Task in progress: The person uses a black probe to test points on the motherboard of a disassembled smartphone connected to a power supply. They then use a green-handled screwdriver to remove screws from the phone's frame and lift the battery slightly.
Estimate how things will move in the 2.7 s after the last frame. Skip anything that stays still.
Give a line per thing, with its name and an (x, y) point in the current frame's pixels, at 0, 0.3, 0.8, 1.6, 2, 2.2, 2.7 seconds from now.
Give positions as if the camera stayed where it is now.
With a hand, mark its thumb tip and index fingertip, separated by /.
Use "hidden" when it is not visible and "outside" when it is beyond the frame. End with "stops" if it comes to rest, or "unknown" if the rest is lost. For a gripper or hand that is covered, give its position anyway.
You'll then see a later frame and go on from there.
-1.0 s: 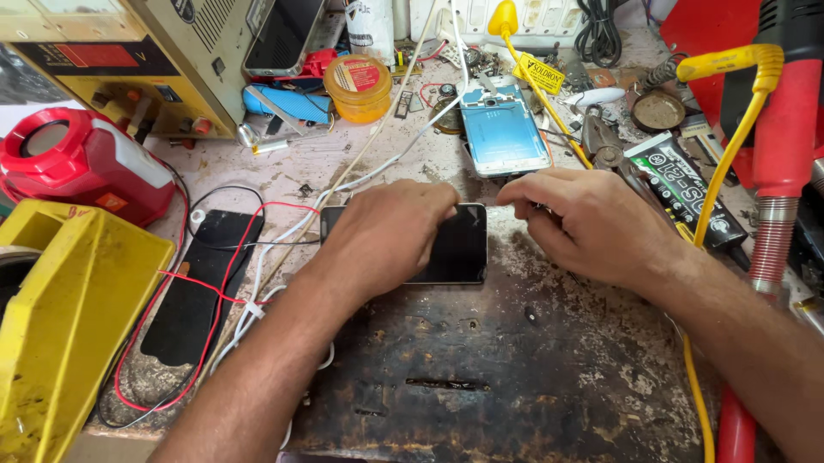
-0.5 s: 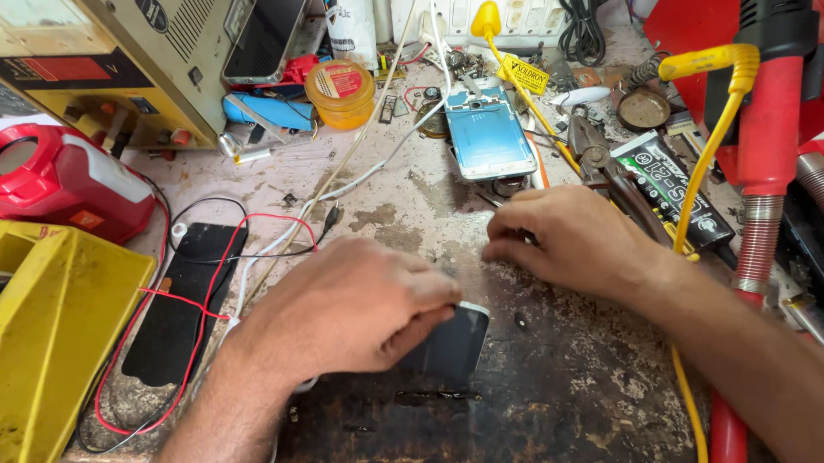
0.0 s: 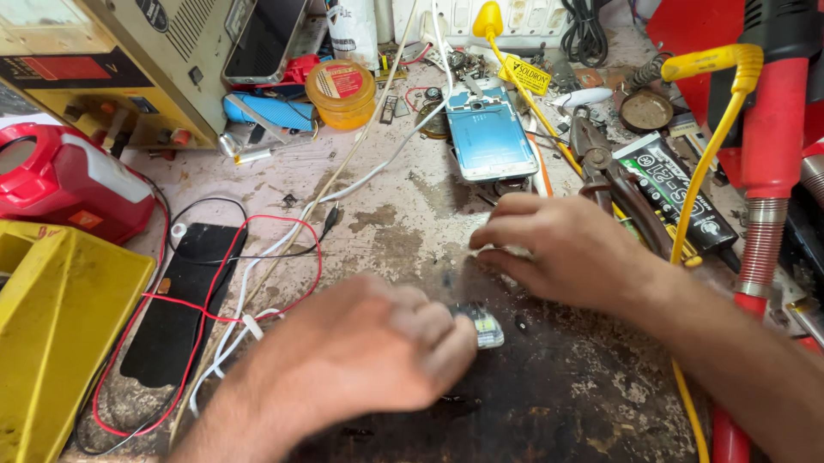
disassembled black smartphone: (418, 332) (424, 341) (425, 299) stops
green-handled screwdriver: hidden hidden (538, 203) (517, 227) (517, 233) (519, 237) (516, 248)
left hand: (428, 345)/(422, 339) (457, 386)/(450, 374) (474, 345)/(457, 332) (491, 350)/(499, 256) (490, 352)/(500, 256) (491, 352)/(502, 257) (500, 350)/(492, 250)
right hand: (477, 266)/(467, 249) (466, 267)/(447, 255) (531, 189)/(511, 132) (508, 218)/(487, 184) (510, 228)/(486, 193) (503, 237)/(483, 209) (519, 269)/(479, 244)

